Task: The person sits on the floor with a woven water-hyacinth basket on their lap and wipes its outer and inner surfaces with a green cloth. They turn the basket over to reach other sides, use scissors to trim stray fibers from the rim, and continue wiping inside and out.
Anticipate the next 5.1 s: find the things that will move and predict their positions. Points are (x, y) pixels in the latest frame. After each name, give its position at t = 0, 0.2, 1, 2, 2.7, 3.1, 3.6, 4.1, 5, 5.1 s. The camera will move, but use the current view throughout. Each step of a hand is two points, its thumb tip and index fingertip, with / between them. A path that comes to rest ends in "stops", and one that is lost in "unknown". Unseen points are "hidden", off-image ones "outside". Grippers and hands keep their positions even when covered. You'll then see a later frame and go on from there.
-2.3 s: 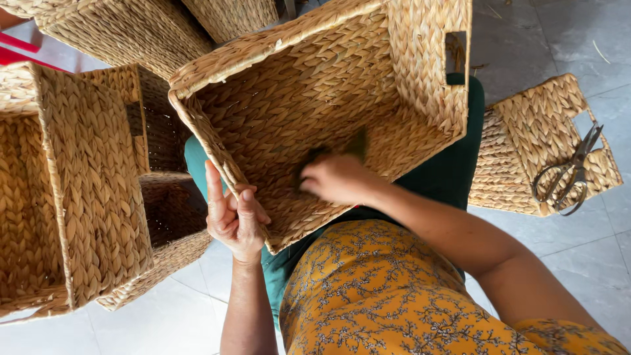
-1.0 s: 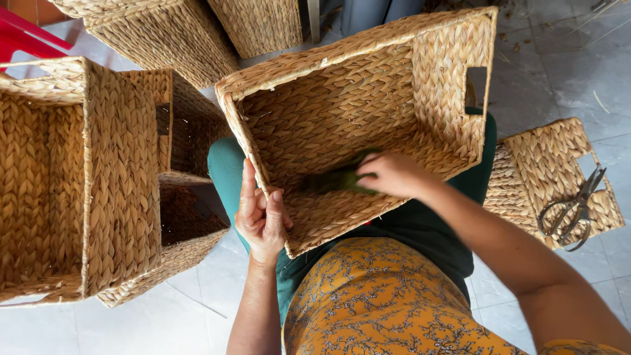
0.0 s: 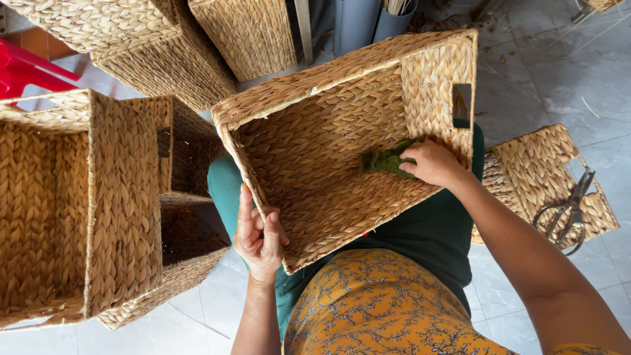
green cloth: (387, 161) (386, 162) (402, 158) stops
metal scissors: (570, 210) (570, 210) (574, 206) (400, 118) (396, 115) (390, 110) (391, 112) (392, 116) stops
left hand: (271, 215)/(241, 189) (271, 216)/(241, 190) (274, 204)/(243, 176) (286, 217)/(255, 191) stops
right hand: (399, 167)/(399, 164) (407, 166)/(405, 155) (551, 221)/(571, 212) (433, 147)/(418, 101) (430, 133)/(409, 95) (424, 132)/(407, 93) (423, 132)/(408, 97) (424, 137)/(404, 100) (422, 139)/(396, 99) (421, 141)/(397, 99)

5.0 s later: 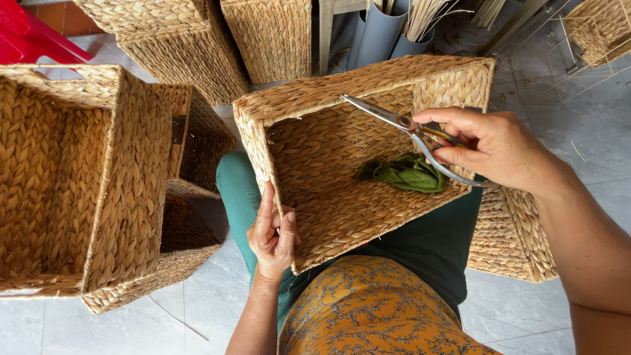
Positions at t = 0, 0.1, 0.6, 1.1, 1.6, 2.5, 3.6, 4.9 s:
rectangular woven basket: (362, 158) (362, 158) (368, 150) (349, 158) (350, 157) (352, 149) (510, 42) (432, 52)
green cloth: (405, 174) (405, 174) (405, 174) (405, 174) (405, 174) (371, 190) (376, 178) (347, 171)
metal scissors: (412, 129) (411, 129) (538, 134) (578, 243) (576, 230) outside stops
left hand: (291, 213)/(266, 185) (292, 214)/(266, 186) (293, 207)/(268, 179) (270, 222)/(242, 192) (265, 218)/(234, 189) (265, 166)/(236, 119) outside (321, 143)/(299, 80)
right hand: (433, 156)/(414, 117) (432, 157)/(414, 117) (533, 123)/(530, 115) (560, 249)/(586, 243) (534, 237)/(553, 231) (385, 194)/(386, 181) (395, 187)/(394, 174) (352, 182)/(350, 170)

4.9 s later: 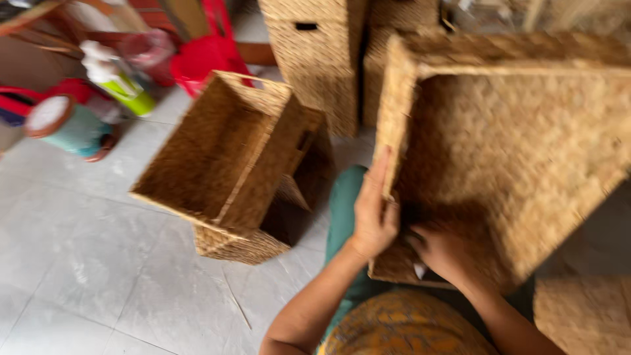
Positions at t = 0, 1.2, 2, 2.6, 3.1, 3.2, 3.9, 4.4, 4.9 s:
rectangular woven basket: (488, 158) (450, 192) (444, 200) (437, 201) (426, 201) (423, 201) (444, 180) (465, 159) (468, 159)
green cloth: (409, 229) (443, 233) (431, 235) (433, 231) (443, 222) (435, 225) (435, 229) (411, 229) (393, 231)
left hand: (390, 197)/(386, 153) (373, 208)/(361, 178) (371, 209)/(362, 182) (369, 206)/(358, 180) (366, 204)/(352, 178) (365, 202)/(351, 177) (368, 199)/(361, 170) (372, 202)/(372, 164) (372, 197)/(372, 161)
right hand: (411, 240)/(413, 229) (455, 253)/(458, 240) (447, 254)/(444, 241) (453, 240)/(449, 226) (459, 230)/(457, 220) (445, 242)/(445, 230) (452, 251)/(449, 240) (428, 252)/(427, 236) (382, 263)/(378, 247)

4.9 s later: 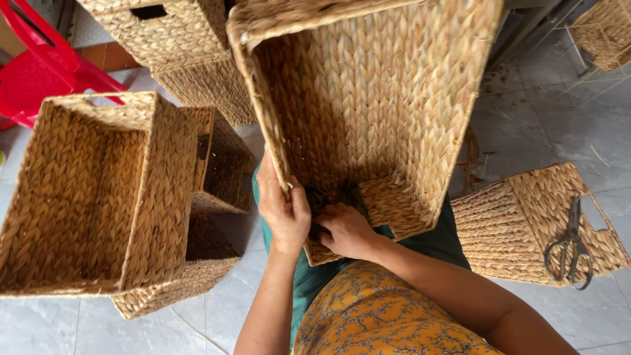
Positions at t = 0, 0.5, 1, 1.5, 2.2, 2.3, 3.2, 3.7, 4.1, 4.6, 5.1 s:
rectangular woven basket: (365, 113) (329, 112) (275, 108) (317, 101) (350, 157) (361, 151) (385, 148) (389, 148) (381, 144) (391, 146) (397, 144)
green cloth: (325, 202) (358, 181) (345, 182) (334, 189) (316, 195) (302, 208) (342, 195) (328, 204) (354, 190) (320, 198) (402, 176)
left hand: (289, 182)/(275, 146) (298, 212)/(273, 190) (304, 228)/(295, 222) (313, 229)/(309, 206) (218, 179)/(192, 146) (232, 170)/(213, 141) (233, 141)/(194, 103) (246, 137)/(222, 101) (243, 139)/(227, 106) (246, 139)/(231, 108) (253, 139)/(235, 105)
right hand: (326, 235)/(318, 222) (371, 198)/(371, 187) (354, 198)/(356, 187) (344, 201)/(343, 188) (321, 205)/(317, 196) (301, 235)/(297, 213) (367, 202)/(359, 192) (333, 221)/(326, 216) (379, 198)/(370, 192) (321, 220)/(315, 213) (420, 183)/(415, 174)

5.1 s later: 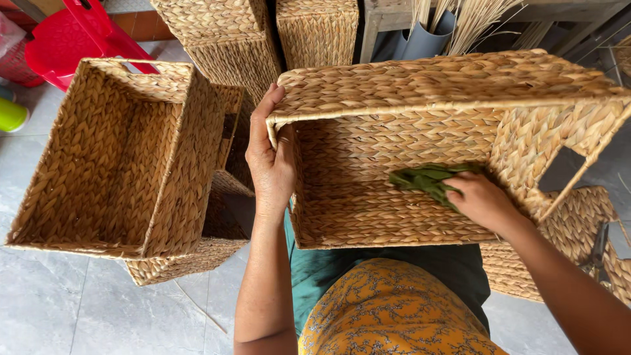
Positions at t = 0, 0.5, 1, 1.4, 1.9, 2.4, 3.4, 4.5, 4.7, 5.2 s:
rectangular woven basket: (439, 148) (434, 148) (436, 155) (423, 151) (427, 149) (418, 148) (393, 169) (406, 169) (402, 168) (414, 170)
green cloth: (426, 181) (326, 189) (435, 182) (331, 192) (430, 180) (343, 188) (384, 138) (362, 134) (347, 153) (441, 124)
left hand: (289, 128)/(278, 91) (284, 126)/(274, 90) (292, 133)/(284, 95) (280, 126)/(273, 90) (293, 120)/(287, 88) (284, 124)/(276, 86) (273, 167)/(242, 125) (279, 194)/(259, 144) (272, 199)/(251, 147) (285, 197)/(269, 145)
right hand: (444, 191)/(439, 181) (323, 223)/(313, 212) (445, 196)/(447, 186) (318, 221)/(314, 211) (446, 192)/(445, 181) (326, 221)/(319, 207) (388, 140)/(383, 131) (386, 149)/(374, 130) (310, 164)/(299, 153) (471, 116)/(475, 103)

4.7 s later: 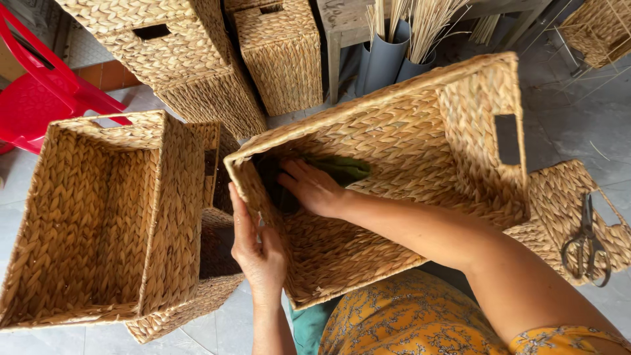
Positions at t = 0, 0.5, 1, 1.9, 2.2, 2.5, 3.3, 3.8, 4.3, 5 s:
green cloth: (330, 171) (416, 127) (337, 171) (306, 217) (338, 217) (417, 189) (348, 213) (368, 187) (349, 191) (355, 167)
left hand: (261, 232)/(232, 185) (274, 228)/(248, 182) (265, 231)/(234, 182) (268, 228)/(239, 182) (271, 227)/(243, 182) (272, 224)/(245, 179) (271, 231)/(242, 187) (268, 232)/(235, 189) stops
right hand: (295, 188)/(283, 178) (442, 116)/(443, 102) (324, 200)/(300, 193) (323, 222)/(311, 213) (365, 209)/(349, 204) (463, 173)/(436, 162) (367, 209)/(359, 203) (385, 191)/(378, 175) (363, 172)/(344, 168) (329, 185)/(312, 161)

